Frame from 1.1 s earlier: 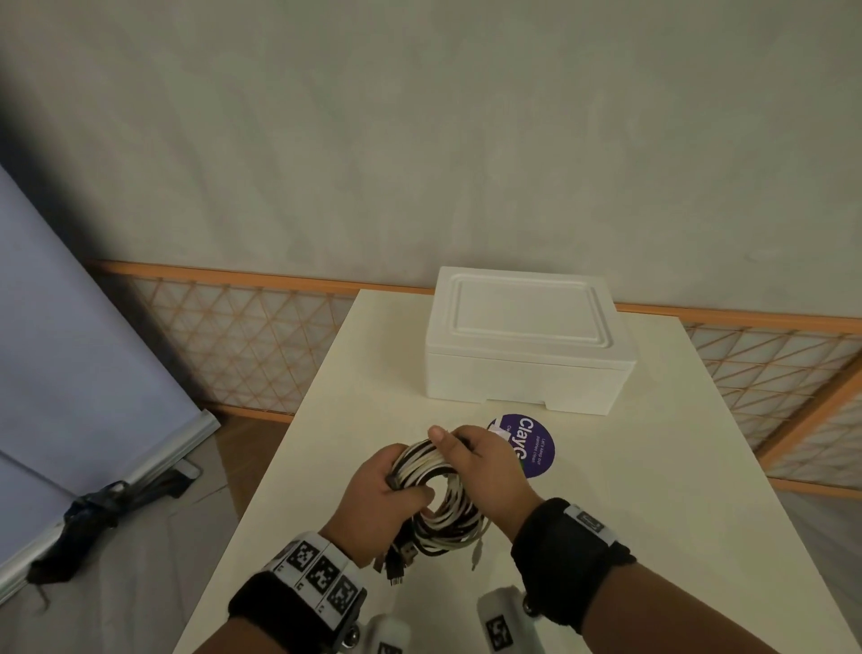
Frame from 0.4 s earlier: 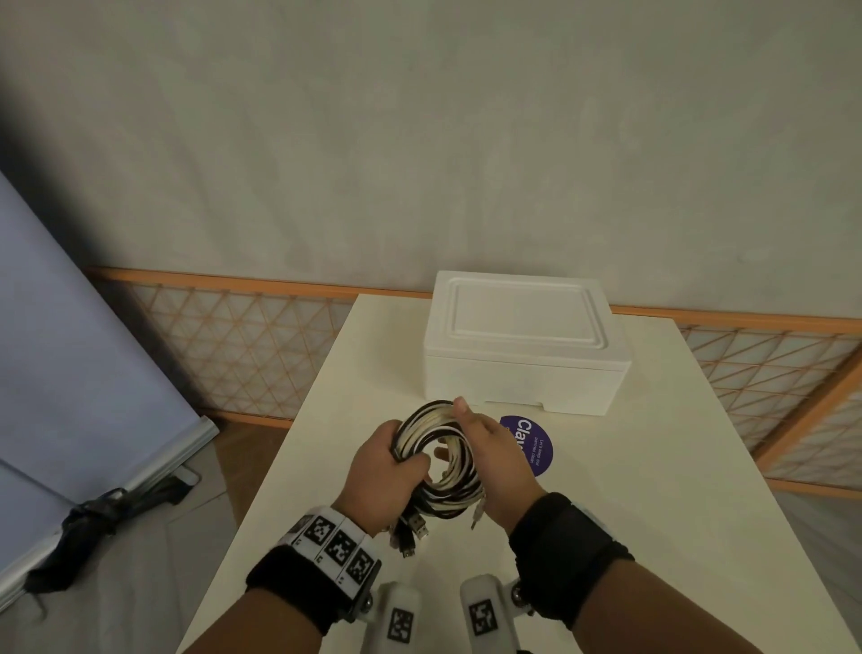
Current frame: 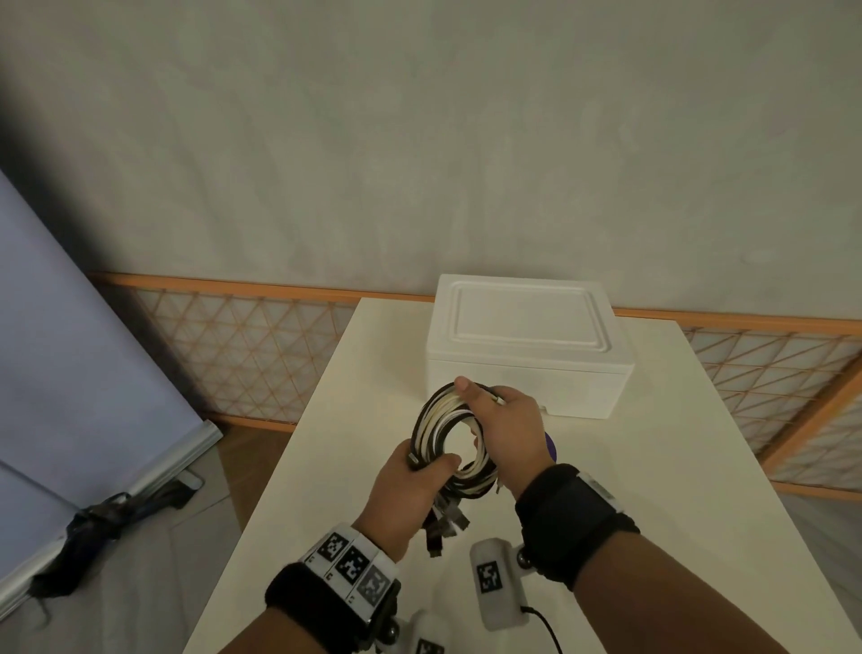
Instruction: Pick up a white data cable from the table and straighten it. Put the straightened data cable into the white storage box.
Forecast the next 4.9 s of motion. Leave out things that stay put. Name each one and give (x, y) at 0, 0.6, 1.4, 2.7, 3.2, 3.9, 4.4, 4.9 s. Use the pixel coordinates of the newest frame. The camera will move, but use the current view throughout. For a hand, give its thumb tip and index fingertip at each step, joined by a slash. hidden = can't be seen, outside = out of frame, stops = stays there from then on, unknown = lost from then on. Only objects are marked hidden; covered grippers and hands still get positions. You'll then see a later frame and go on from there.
coiled bundle of black and white cables: (454, 442) (451, 486) (449, 482) (440, 444) (436, 450) (445, 460) (429, 472) (341, 522)
left hand: (462, 457)/(448, 454) (433, 473)/(423, 468) (428, 463)/(422, 458) (422, 450)/(420, 455) (434, 466)/(434, 450) (429, 462)/(416, 461) (404, 499)/(410, 489) (338, 574)/(307, 544)
right hand: (456, 376)/(470, 409) (426, 449)/(428, 403) (443, 418)/(447, 449) (460, 374)/(443, 422) (446, 451)/(443, 435) (407, 464)/(418, 421) (477, 382)/(450, 406) (507, 393)/(508, 393)

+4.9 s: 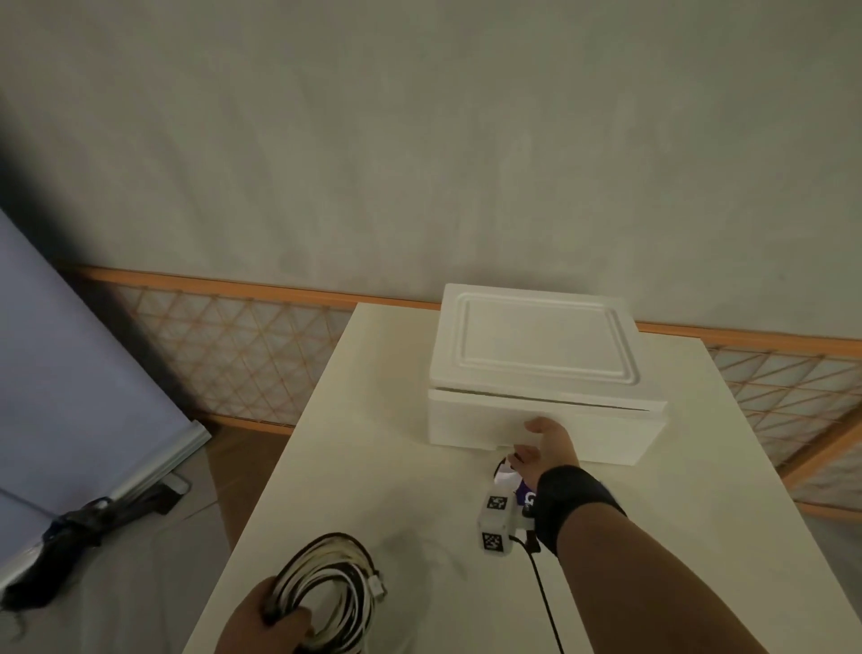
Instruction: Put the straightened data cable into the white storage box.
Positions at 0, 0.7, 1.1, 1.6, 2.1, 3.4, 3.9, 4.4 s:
coiled bundle of black and white cables: (326, 596) outside (477, 597) (477, 451) (461, 434) (557, 482) (557, 482) hidden
white storage box drawer: (543, 426) (554, 499) (554, 499) (554, 499) (554, 499) (554, 499) (543, 453) (538, 415)
left hand: (323, 641)/(289, 595) (424, 525)/(428, 499) (475, 450)/(447, 422) (451, 578)/(456, 485) (449, 535)/(451, 480) (436, 601)/(439, 584) (449, 488)/(441, 463) (456, 453)/(430, 415)
right hand: (519, 428)/(521, 427) (445, 513)/(463, 442) (486, 415)/(487, 394) (493, 440)/(471, 416) (474, 452)/(458, 427) (646, 572)/(670, 606) (593, 491)/(598, 478) (594, 452)/(589, 447)

